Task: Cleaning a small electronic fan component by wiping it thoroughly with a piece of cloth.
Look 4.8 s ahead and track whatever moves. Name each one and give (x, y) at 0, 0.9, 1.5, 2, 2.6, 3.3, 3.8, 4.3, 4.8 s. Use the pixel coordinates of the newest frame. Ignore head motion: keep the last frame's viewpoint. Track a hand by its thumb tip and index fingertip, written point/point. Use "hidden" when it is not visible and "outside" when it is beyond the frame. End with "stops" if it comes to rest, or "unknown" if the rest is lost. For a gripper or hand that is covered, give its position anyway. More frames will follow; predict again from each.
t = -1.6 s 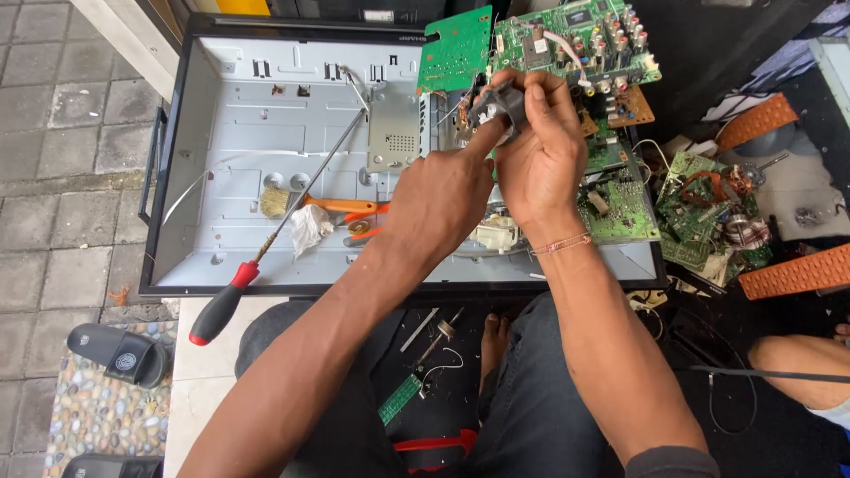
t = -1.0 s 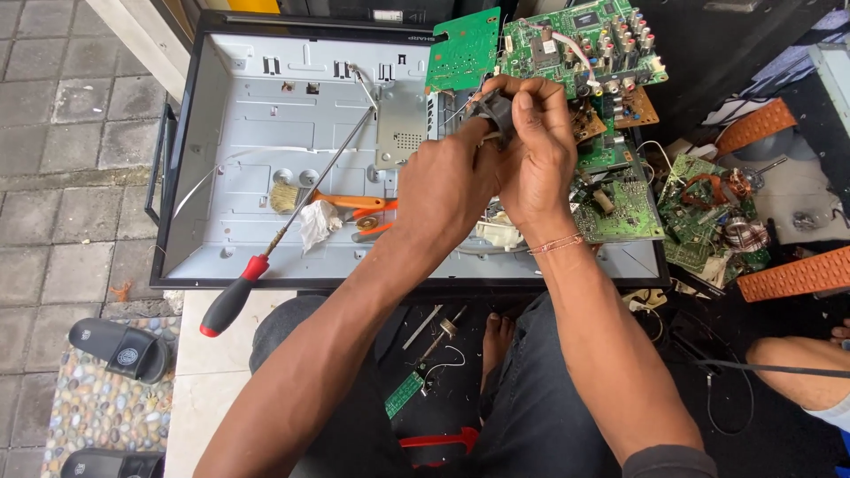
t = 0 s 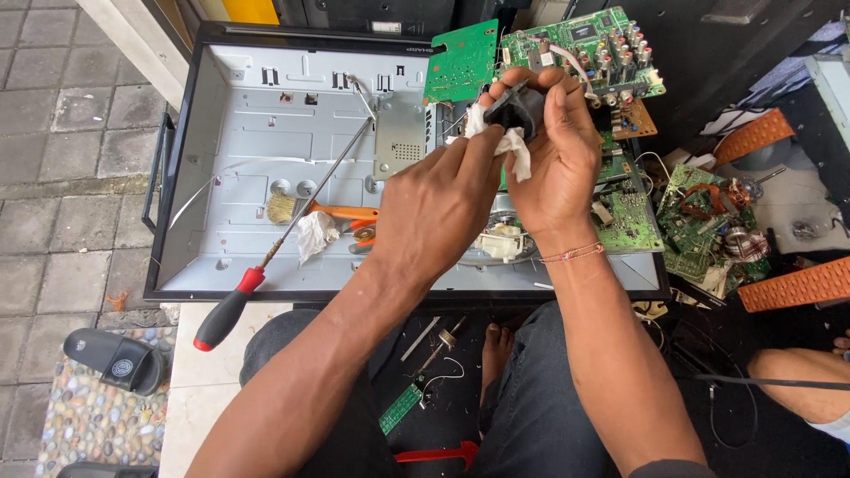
black plastic fan housing: (515, 110) (496, 120) (526, 119) (509, 125) (518, 117) (522, 119) (511, 116) (504, 111) (510, 117)
stained white wiping cloth: (507, 143) (498, 139) (497, 141) (495, 144) (496, 140) (488, 143) (482, 127) stops
left hand: (499, 153)/(493, 139) (484, 148)/(486, 143) (495, 165)/(497, 144) (495, 173)/(524, 148) (483, 145)/(500, 141) (465, 144)/(482, 138) (478, 140)/(474, 133) (475, 130)/(495, 112) (481, 163)/(500, 115)
right hand: (554, 98)/(537, 87) (524, 104)/(513, 94) (567, 95)/(554, 82) (531, 110)/(520, 101) (543, 98)/(539, 92) (546, 98)/(538, 90) (542, 96)/(532, 84) (537, 97)/(527, 89) (540, 99)/(531, 96)

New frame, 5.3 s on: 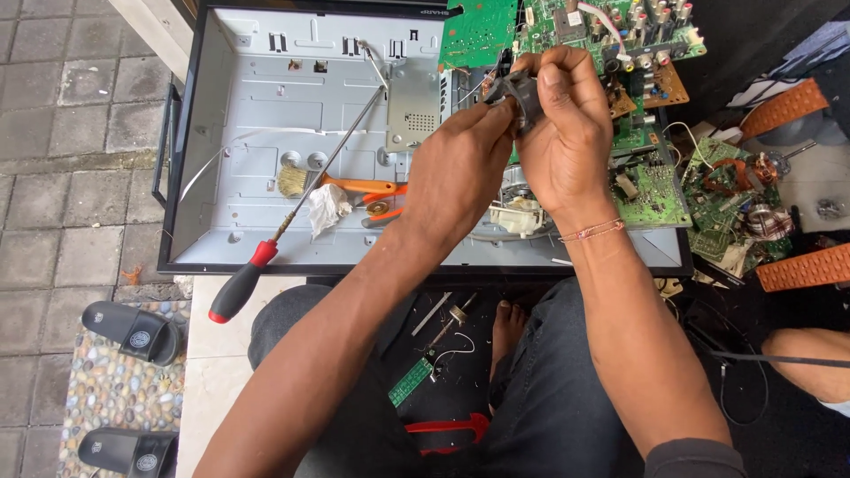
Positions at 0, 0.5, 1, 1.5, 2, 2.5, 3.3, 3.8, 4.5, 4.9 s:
black plastic fan housing: (518, 98) (535, 84) (529, 102) (518, 113) (534, 98) (527, 105) (552, 103) (559, 131) (555, 118) (532, 112)
stained white wiping cloth: (494, 104) (503, 86) (506, 97) (497, 110) (509, 116) (481, 110) (529, 123) (527, 134) (525, 147) (505, 129)
left hand: (504, 128)/(506, 123) (494, 99)/(500, 88) (494, 122)/(507, 130) (496, 132)/(495, 141) (494, 118)/(505, 108) (492, 138)/(493, 144) (515, 134)/(523, 121) (507, 168)/(520, 167) (515, 151)/(523, 156) (496, 129)/(505, 137)
right hand: (543, 75)/(545, 68) (592, 53)/(565, 62) (553, 71)/(549, 85) (532, 83)/(534, 84) (563, 61)/(559, 66) (545, 83)/(561, 73) (581, 77)/(577, 75) (575, 111)/(590, 102) (587, 94)/(583, 82) (589, 67)/(544, 76)

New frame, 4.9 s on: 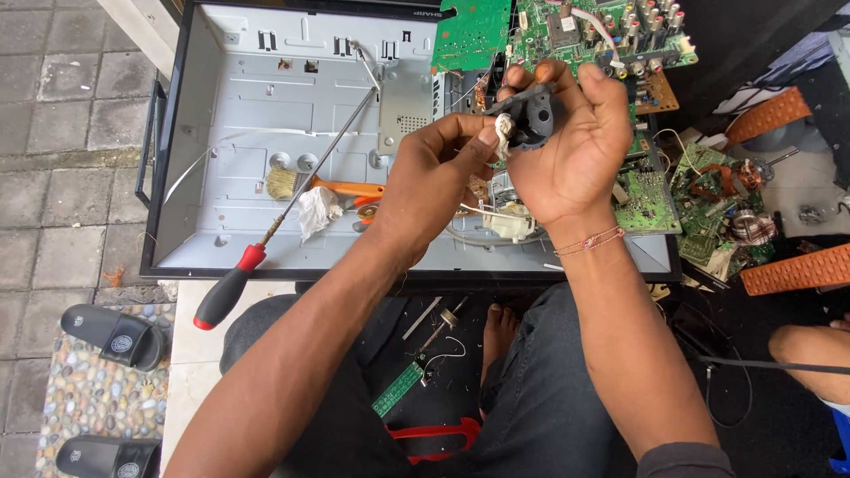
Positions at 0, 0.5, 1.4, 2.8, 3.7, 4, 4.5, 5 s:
black plastic fan housing: (530, 117) (535, 124) (554, 118) (538, 124) (551, 126) (539, 135) (572, 121) (584, 121)
stained white wiping cloth: (503, 133) (470, 110) (527, 138) (525, 148) (558, 149) (545, 163) (546, 145) (564, 138)
left hand: (494, 133)/(503, 141) (450, 109)/(458, 121) (509, 145)/(512, 144) (518, 161)/(503, 162) (520, 179)/(550, 141) (526, 180)/(517, 195) (528, 164)/(537, 157) (543, 150)/(563, 137)
right hand: (587, 74)/(542, 81) (570, 102)/(560, 79) (580, 100)/(571, 65) (568, 102)/(562, 73) (575, 113)/(587, 89) (557, 121)/(578, 104) (605, 104)/(600, 92) (612, 105)/(597, 95)

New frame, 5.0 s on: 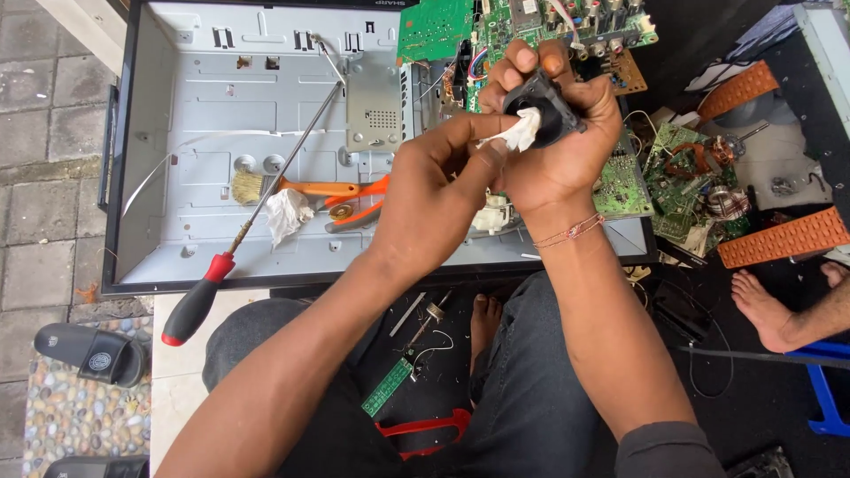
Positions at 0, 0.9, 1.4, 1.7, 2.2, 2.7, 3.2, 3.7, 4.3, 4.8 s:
black plastic fan housing: (543, 109) (510, 112) (521, 93) (503, 97) (495, 93) (509, 94) (485, 89) (490, 93) (494, 104) (488, 107)
stained white wiping cloth: (522, 129) (514, 140) (476, 84) (501, 105) (502, 118) (473, 97) (495, 101) (493, 109) (481, 94) (465, 99)
left hand: (501, 143)/(522, 127) (495, 153)/(495, 154) (467, 91)/(483, 101) (490, 114)/(501, 113) (488, 118)/(501, 119) (464, 102)/(471, 117) (490, 118)/(495, 109) (478, 129)/(485, 148) (470, 104)/(476, 98) (466, 91)/(468, 91)
right hand: (570, 91)/(554, 81) (529, 97)/(526, 94) (541, 75)/(513, 57) (523, 89)/(510, 78) (521, 93)/(515, 83) (520, 69)/(497, 66) (507, 81)/(488, 76) (517, 87)/(514, 92) (508, 73)/(504, 84) (503, 91)/(502, 93)

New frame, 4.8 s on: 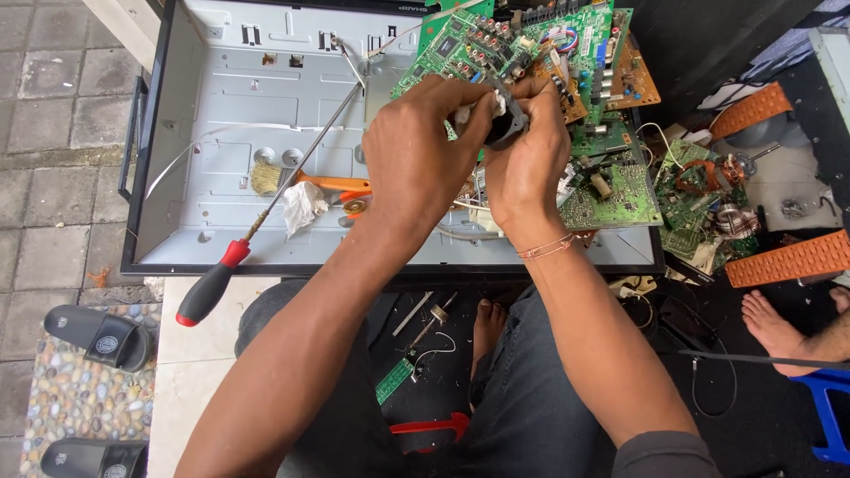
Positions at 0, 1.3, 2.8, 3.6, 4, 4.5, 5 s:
black plastic fan housing: (506, 116) (502, 111) (493, 113) (503, 117) (502, 118) (495, 131) (493, 136)
stained white wiping cloth: (486, 106) (493, 100) (457, 116) (472, 115) (450, 103) (484, 113) (485, 128)
left hand: (488, 98)/(489, 99) (479, 87)/(458, 112) (448, 126)/(459, 137) (467, 131)/(472, 122) (438, 99)/(454, 116) (475, 121)/(471, 117) (477, 129)/(479, 127)
right hand: (521, 101)/(521, 103) (522, 109)/(525, 90) (518, 99)/(529, 96) (525, 103)/(530, 100) (529, 104)/(535, 100) (518, 110)/(520, 106) (508, 116)/(513, 112)

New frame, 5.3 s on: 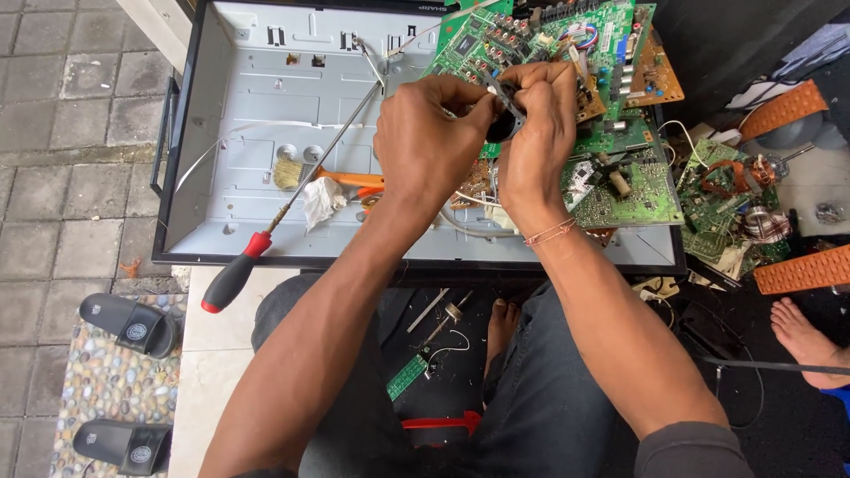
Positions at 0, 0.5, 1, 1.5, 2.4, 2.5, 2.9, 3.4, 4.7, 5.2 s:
black plastic fan housing: (503, 114) (504, 106) (514, 109) (504, 111) (528, 107) (528, 105) (523, 112) (520, 116) (527, 121) (522, 100)
stained white wiping cloth: (491, 96) (485, 84) (492, 75) (488, 86) (497, 71) (494, 70) (515, 63) (515, 76) (520, 90) (509, 64)
left hand: (483, 106)/(489, 107) (485, 99)/(486, 113) (496, 80)/(491, 100) (486, 82)/(488, 104) (495, 66)/(497, 34) (492, 66)/(496, 44) (513, 92)/(514, 60) (514, 92)/(516, 88) (509, 89)/(507, 79) (494, 64)/(486, 55)
right hand: (524, 97)/(529, 96) (528, 86)/(526, 88) (533, 90)/(533, 90) (530, 95)/(532, 93) (549, 84)/(557, 74) (550, 82)/(554, 72) (543, 78)/(546, 76) (542, 82)/(540, 79) (547, 92)/(555, 82) (548, 78)/(543, 58)

